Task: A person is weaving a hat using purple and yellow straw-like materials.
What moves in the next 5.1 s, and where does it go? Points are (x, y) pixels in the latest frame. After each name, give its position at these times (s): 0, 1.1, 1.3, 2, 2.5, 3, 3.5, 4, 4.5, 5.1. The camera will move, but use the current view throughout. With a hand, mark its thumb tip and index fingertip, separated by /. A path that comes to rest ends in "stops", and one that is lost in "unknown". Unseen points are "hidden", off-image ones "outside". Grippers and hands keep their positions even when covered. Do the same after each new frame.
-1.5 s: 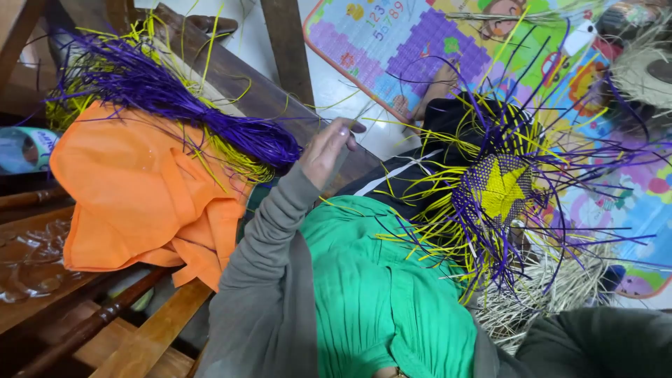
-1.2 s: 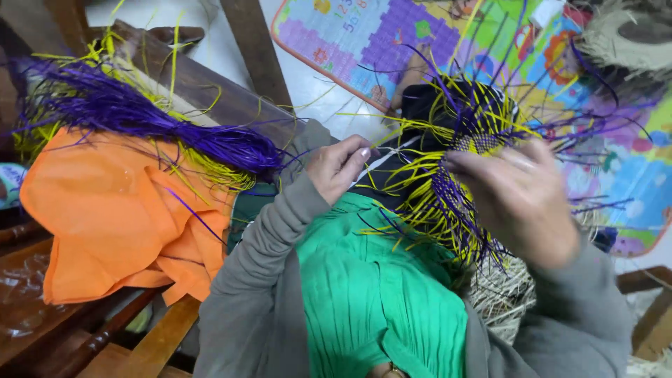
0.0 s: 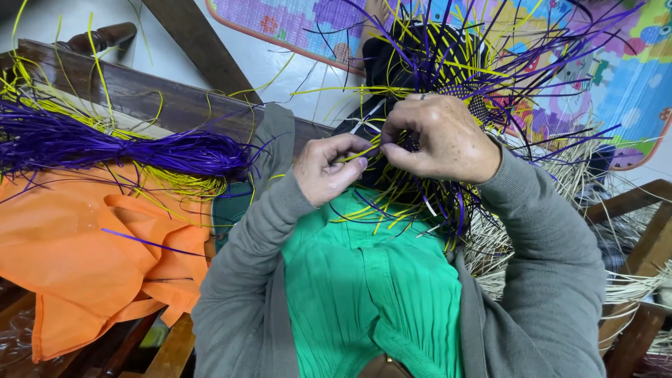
purple and yellow woven hat: (454, 131) (454, 131) (454, 131) (454, 131) (454, 131) (454, 131) (454, 131) (448, 132) (441, 136) (435, 139)
single purple straw strand: (374, 147) (370, 129) (377, 127) (110, 20) (275, 100) (349, 114) (477, 149) (438, 134) (426, 125) (419, 125)
left hand: (361, 162)/(370, 154) (268, 151)/(274, 157) (238, 154)/(245, 160) (102, 125)/(109, 122) (244, 123)/(252, 123) (320, 131)/(327, 132) (449, 150)/(459, 144) (425, 135)/(422, 135) (413, 123)/(413, 125) (401, 127)/(399, 127)
right hand: (387, 144)/(393, 145) (531, 105)/(528, 101) (527, 105)/(527, 99) (520, 16)/(525, 34) (323, 125)/(297, 106) (380, 99)/(363, 83) (522, 147)/(507, 129) (451, 133)/(451, 129) (438, 130)/(436, 131) (439, 131)/(435, 119)

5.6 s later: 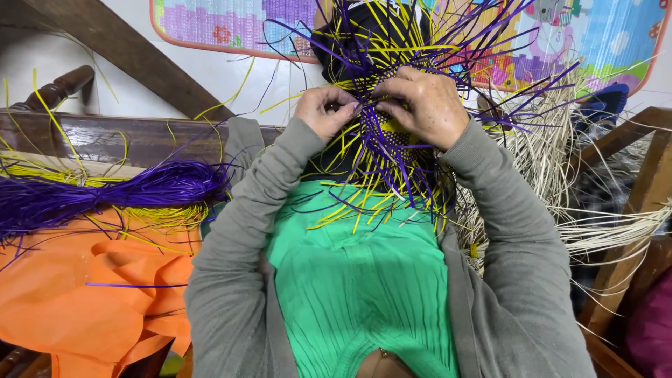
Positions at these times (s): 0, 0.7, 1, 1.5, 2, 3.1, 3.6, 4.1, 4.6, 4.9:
purple and yellow woven hat: (393, 113) (392, 118) (393, 125) (407, 132) (416, 127) (417, 127) (417, 125) (418, 125) (399, 136) (400, 133)
left hand: (354, 109)/(352, 108) (353, 115)/(353, 113) (355, 122)/(354, 120) (367, 132)/(364, 133) (368, 131)/(368, 133) (364, 139)/(362, 128) (370, 136)/(363, 135) (372, 132)/(369, 135) (359, 142)/(359, 141) (361, 140)/(360, 141)
right hand: (383, 105)/(382, 94) (382, 111)/(380, 105) (395, 122)/(392, 105) (403, 118)/(410, 106) (395, 123)/(394, 124) (393, 128)/(393, 125) (395, 125)/(392, 123) (393, 126)/(390, 122) (405, 127)/(402, 106) (395, 132)/(394, 112)

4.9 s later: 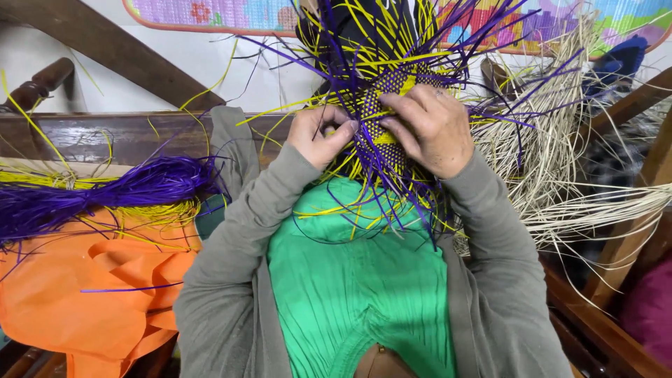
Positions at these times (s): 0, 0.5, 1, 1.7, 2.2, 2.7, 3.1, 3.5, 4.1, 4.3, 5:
purple and yellow woven hat: (391, 118) (387, 117) (391, 109) (415, 98) (404, 118) (405, 120) (397, 115) (401, 108) (402, 102) (398, 102) (416, 115)
left hand: (351, 126)/(350, 126) (348, 128)/(347, 131) (347, 124)/(348, 123) (350, 123)/(351, 126) (353, 128)/(351, 126) (350, 130)/(349, 131) (350, 129)/(352, 130) (355, 130)/(357, 130) (351, 127)/(357, 126) (355, 128)/(360, 125) (383, 126)/(381, 124)
right hand: (384, 119)/(382, 97) (381, 98)/(387, 95) (362, 115)/(362, 117) (378, 127)/(368, 114) (413, 134)/(418, 124) (438, 89)/(445, 91) (391, 118)/(392, 109) (364, 125)/(363, 128) (366, 125)/(364, 121) (363, 136)/(364, 122) (379, 144)/(380, 126)

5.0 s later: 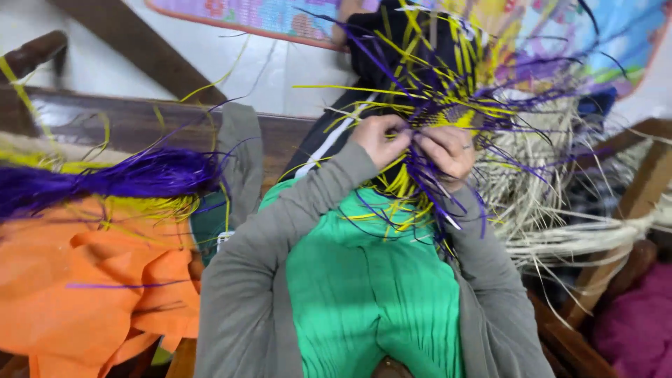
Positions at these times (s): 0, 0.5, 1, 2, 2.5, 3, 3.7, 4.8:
purple and yellow woven hat: (446, 128) (441, 133) (459, 130) (440, 131) (435, 129) (434, 127) (428, 121) (428, 121)
left hand: (409, 136)/(407, 133) (395, 129)/(396, 128) (393, 130)/(388, 133) (387, 131)/(384, 135) (385, 131)/(380, 136) (388, 129)/(387, 130) (385, 128)/(384, 131) (383, 128)/(382, 133)
right hand: (411, 153)/(412, 135) (464, 119)/(467, 109) (479, 162)/(474, 162) (643, 172)/(642, 174) outside (455, 125)/(453, 114) (455, 98)/(462, 96) (468, 82)/(478, 84)

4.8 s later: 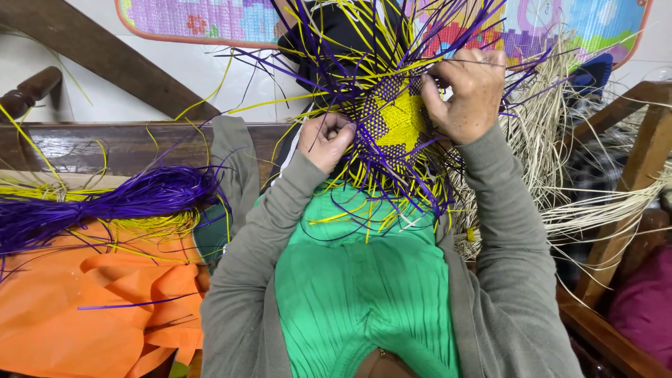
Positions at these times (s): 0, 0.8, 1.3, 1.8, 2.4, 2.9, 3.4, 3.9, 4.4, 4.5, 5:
right hand: (425, 75)/(435, 76) (392, 105)/(402, 102) (393, 104)/(402, 102) (388, 113)/(394, 108) (415, 98)/(420, 95) (377, 128)/(367, 122) (360, 118)/(359, 114) (360, 132)/(358, 130) (356, 119)/(356, 111) (357, 122)/(356, 113) (356, 127)/(362, 118)

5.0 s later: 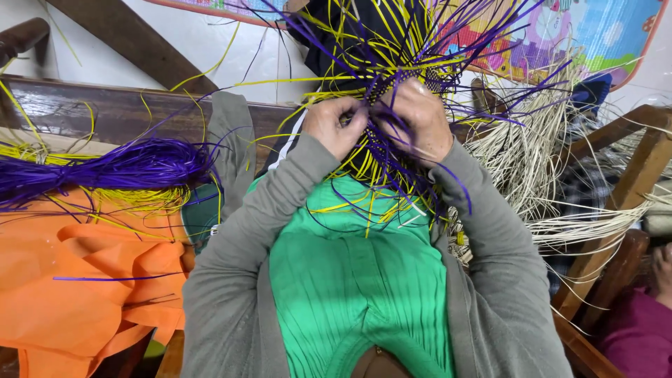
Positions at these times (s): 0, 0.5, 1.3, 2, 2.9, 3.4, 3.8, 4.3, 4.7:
purple and yellow woven hat: (412, 105) (411, 105) (407, 103) (407, 116) (407, 115) (409, 107) (428, 131) (411, 110) (396, 101)
left hand: (362, 116)/(362, 116) (369, 119)/(361, 120) (369, 116)/(367, 121) (370, 117)/(362, 124) (372, 121)/(365, 124) (370, 136)/(367, 123) (381, 140)/(378, 132) (377, 120)/(367, 116) (355, 122)/(346, 107)
right hand: (373, 119)/(378, 111) (377, 110)/(373, 107) (376, 124)/(386, 131) (462, 136)/(470, 138) (487, 115)/(480, 114) (375, 146)/(376, 139) (372, 167)/(377, 162) (365, 146)/(368, 145) (357, 128)/(356, 119)

